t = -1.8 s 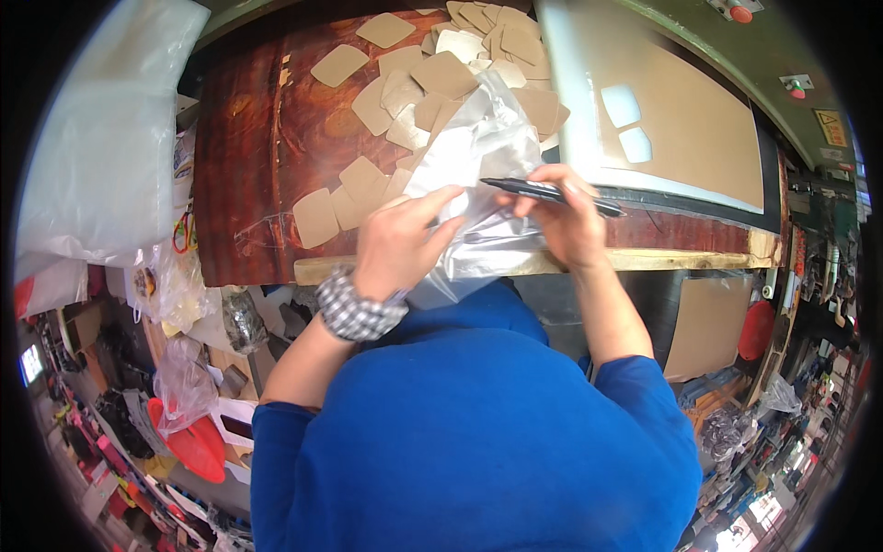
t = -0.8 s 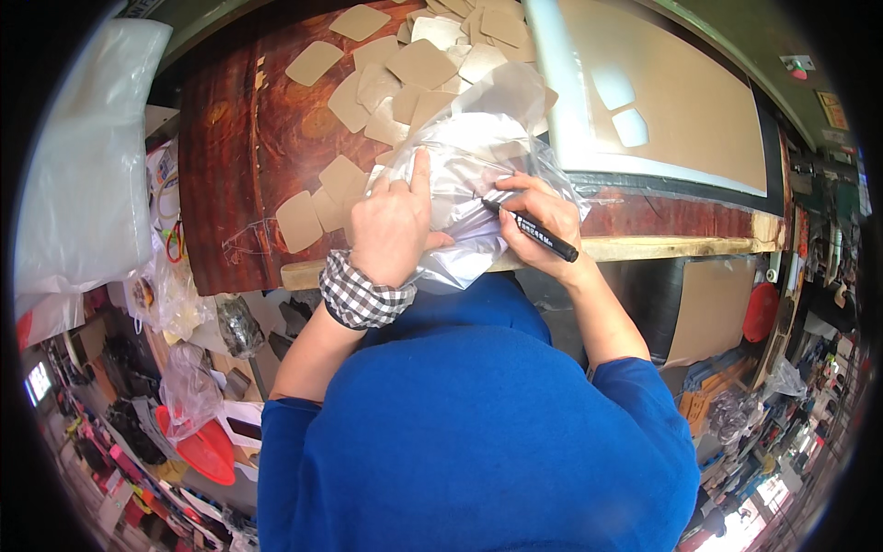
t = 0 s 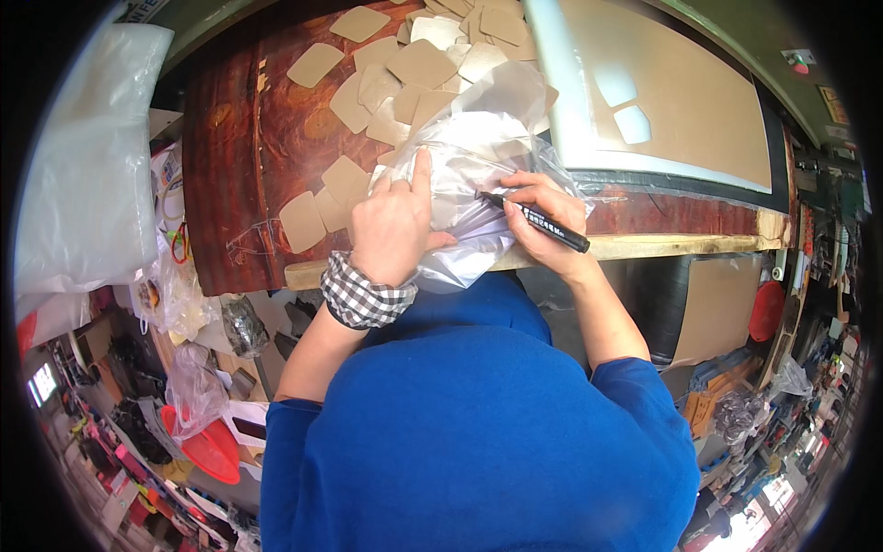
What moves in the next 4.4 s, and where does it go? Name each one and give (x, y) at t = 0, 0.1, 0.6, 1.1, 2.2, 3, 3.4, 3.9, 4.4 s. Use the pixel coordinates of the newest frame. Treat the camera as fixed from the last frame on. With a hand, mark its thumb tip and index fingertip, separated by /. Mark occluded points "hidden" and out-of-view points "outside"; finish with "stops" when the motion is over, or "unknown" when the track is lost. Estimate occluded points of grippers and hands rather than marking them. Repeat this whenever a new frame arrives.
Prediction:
black marker pen: (535, 221) (536, 221) (533, 220) (544, 219) (522, 202) (535, 206) (572, 207) (562, 173) (551, 179)
clear plastic bag: (479, 174) (479, 174) (479, 173) (480, 174) (476, 173) (477, 172) (461, 182) (444, 202) (433, 192)
left hand: (442, 246)/(420, 152) (442, 245)/(421, 153) (444, 243)/(421, 152) (443, 242)/(420, 151) (441, 244)/(417, 145) (442, 245)/(414, 146) (435, 214)/(415, 146) (395, 222)/(360, 192) (454, 213)/(434, 175)
right hand: (506, 207)/(513, 200) (506, 207)/(512, 200) (504, 207)/(510, 200) (511, 201)/(517, 192) (493, 188)/(499, 177) (507, 184)/(514, 178) (555, 181)/(550, 179) (542, 148)/(535, 145) (530, 159)/(522, 161)

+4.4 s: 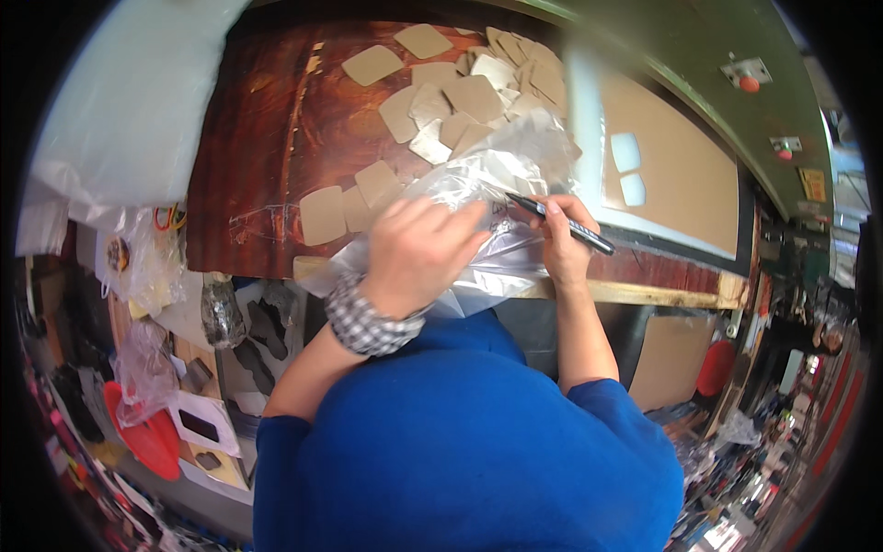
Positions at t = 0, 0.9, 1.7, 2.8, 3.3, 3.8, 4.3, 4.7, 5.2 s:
black marker pen: (561, 224) (547, 239) (604, 162) (169, 353) (161, 297) (178, 409) (216, 493) (213, 473) (222, 460)
clear plastic bag: (476, 214) (487, 215) (386, 208) (213, 410) (220, 407) (240, 478) (243, 469) (230, 452) (239, 462)
left hand: (481, 238)/(475, 199) (463, 253)/(471, 160) (359, 252)/(318, 178) (207, 409)/(196, 406) (211, 408)/(207, 409) (242, 487)/(240, 487) (237, 463)/(229, 459) (225, 456)/(214, 455) (235, 458)/(217, 457)
right hand: (547, 203)/(539, 204) (525, 218)/(527, 220) (623, 154)/(604, 158) (160, 343)/(165, 349) (153, 295)/(163, 298) (170, 405)/(177, 406) (217, 493)/(221, 496) (209, 472)/(213, 473) (218, 462)/(219, 459)

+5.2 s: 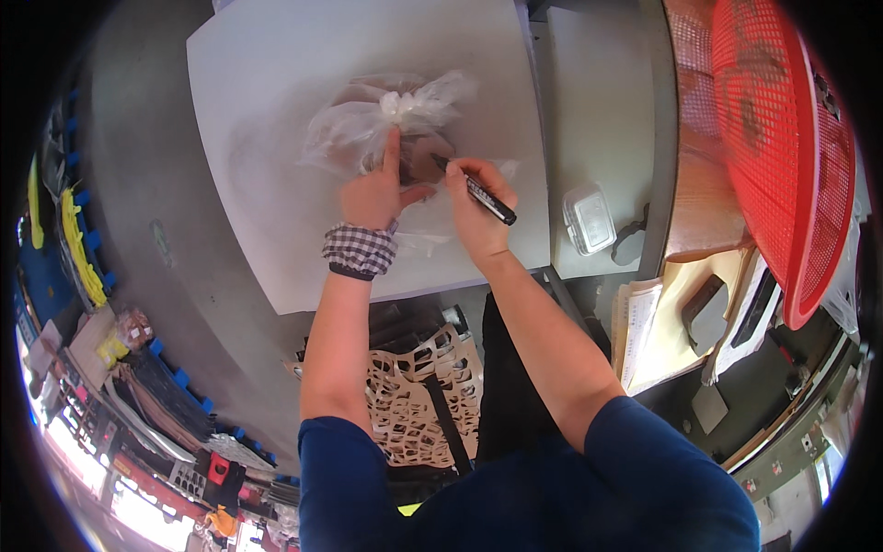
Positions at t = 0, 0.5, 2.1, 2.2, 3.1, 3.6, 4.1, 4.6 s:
black marker pen: (477, 192) (460, 202) (485, 239) (486, 239) (459, 196) (458, 193) (466, 189) (470, 191)
clear plastic bag: (439, 214) (430, 217) hidden hidden (422, 225) stops
left hand: (426, 190)/(392, 127) (426, 192)/(392, 126) (378, 170)/(364, 121) (380, 174)/(364, 122) (428, 188)/(394, 120) stops
right hand: (449, 168)/(452, 166) (438, 180)/(445, 173) (474, 227)/(483, 213) (473, 223)/(482, 207) (439, 177)/(444, 168) (438, 174)/(442, 164) (446, 173)/(453, 163) (452, 170)/(458, 160)

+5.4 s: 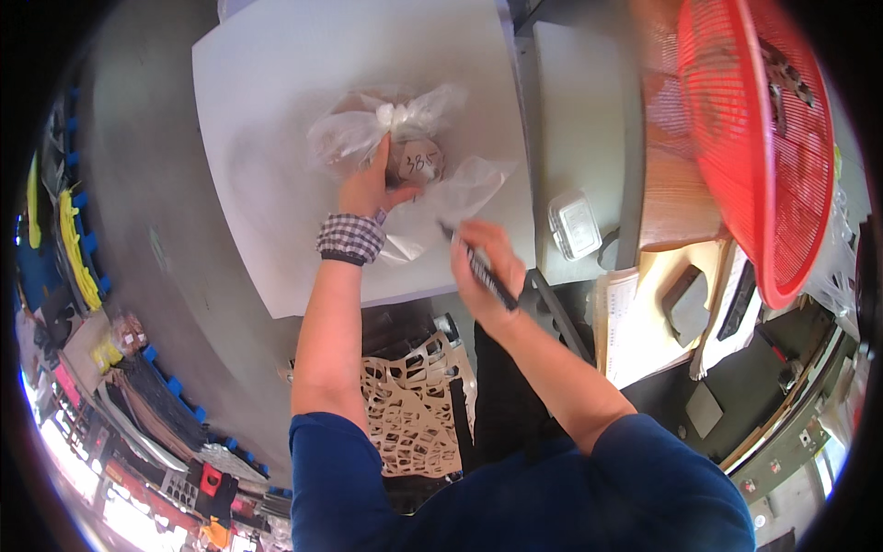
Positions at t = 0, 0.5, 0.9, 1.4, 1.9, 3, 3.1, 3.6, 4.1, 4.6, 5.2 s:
black marker pen: (481, 269) (596, 440) (676, 493) (701, 485) (739, 445) (807, 366) (797, 336) (784, 320) (763, 298) stops
clear plastic bag: (441, 204) (484, 321) (670, 467) (722, 483) (764, 435) (786, 386) (770, 380) (742, 270) (793, 348) (808, 395) (769, 433)
left hand: (414, 195)/(383, 133) (481, 351)/(446, 310) (646, 473)/(680, 472) (688, 494)/(730, 492) (734, 451)/(764, 446) (793, 377)/(794, 369) (784, 359)/(781, 351) (737, 272)/(718, 275) (792, 370)/(789, 344) (805, 394)/(805, 386) (770, 436)/(770, 429)
right hand: (455, 248)/(464, 236) (560, 424)/(565, 417) (678, 503)/(679, 498) (711, 496)/(700, 498) (744, 439)/(738, 446) (811, 365)/(802, 368) (804, 367)/(794, 357) (781, 355)/(772, 351) (798, 353)/(794, 342) (824, 386)/(827, 378) (742, 450)/(739, 435)

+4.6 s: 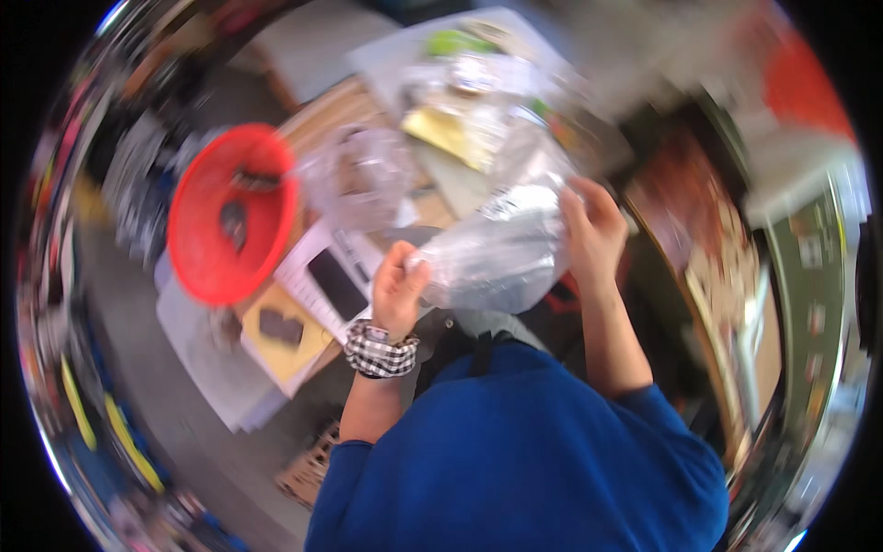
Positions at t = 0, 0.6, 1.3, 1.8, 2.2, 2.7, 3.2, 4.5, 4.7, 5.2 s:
clear plastic bag: (497, 248) (628, 327) (662, 405) (723, 397) (748, 356) (736, 386) (717, 354) (713, 380) stops
stack of tan cut pieces: hidden hidden hidden hidden hidden hidden hidden (764, 248) (729, 228) (747, 264)
left hand: (427, 265)/(426, 260) (625, 329)/(627, 320) (667, 393)/(673, 378) (711, 373)/(712, 358) (761, 322)/(759, 319) (708, 305)/(708, 298) (691, 313)/(706, 282) (755, 280)/(754, 278) (736, 211)/(726, 202) (736, 272)/(743, 255)
right hand: (565, 196)/(567, 184) (622, 375)/(584, 365) (666, 429)/(653, 405) (727, 380)/(722, 380) (746, 405)/(745, 402) (760, 427)/(764, 406) (717, 377)/(732, 366) (737, 419)/(735, 409) (736, 421)/(734, 411) (740, 416)/(740, 406)

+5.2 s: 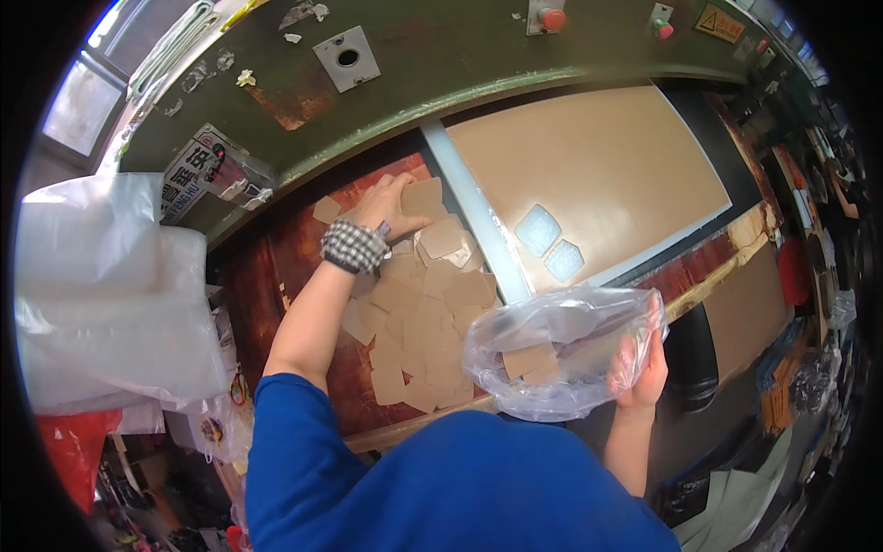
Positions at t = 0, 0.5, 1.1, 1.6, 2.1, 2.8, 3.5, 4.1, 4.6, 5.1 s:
clear plastic bag: (559, 353) (568, 347) (592, 340) (579, 345) (575, 339) (584, 332) (616, 327) (610, 320) (609, 326) (605, 331)
stack of tan cut pieces: (407, 214) (407, 251) (597, 358) (561, 351) (556, 350) (578, 347) hidden hidden hidden hidden
bunch of tan cut pieces: (421, 293) (421, 293) (421, 293) (425, 289) (436, 300) (460, 325) (617, 299) (602, 291) (606, 296) (603, 299)
loose heap of tan cut pieces: hidden hidden hidden hidden hidden hidden (447, 305) (436, 281) (462, 329) (464, 347)
left hand: (425, 224)/(412, 186) (397, 260)/(387, 226) (588, 379)/(623, 333) (437, 289)/(414, 227) (434, 308)/(424, 262) (444, 318)/(459, 251) (627, 324)/(627, 274) (439, 192)/(412, 168) (481, 329)/(455, 268) (463, 368)/(480, 311)
right hand: (659, 333)/(651, 303) (673, 326)/(653, 284) (662, 354)/(672, 304) (648, 349)/(646, 305) (634, 332)/(648, 273) (663, 304)/(640, 284) (671, 323)/(686, 269) (680, 326)/(682, 284) (652, 372)/(685, 337) (612, 394)/(623, 379)

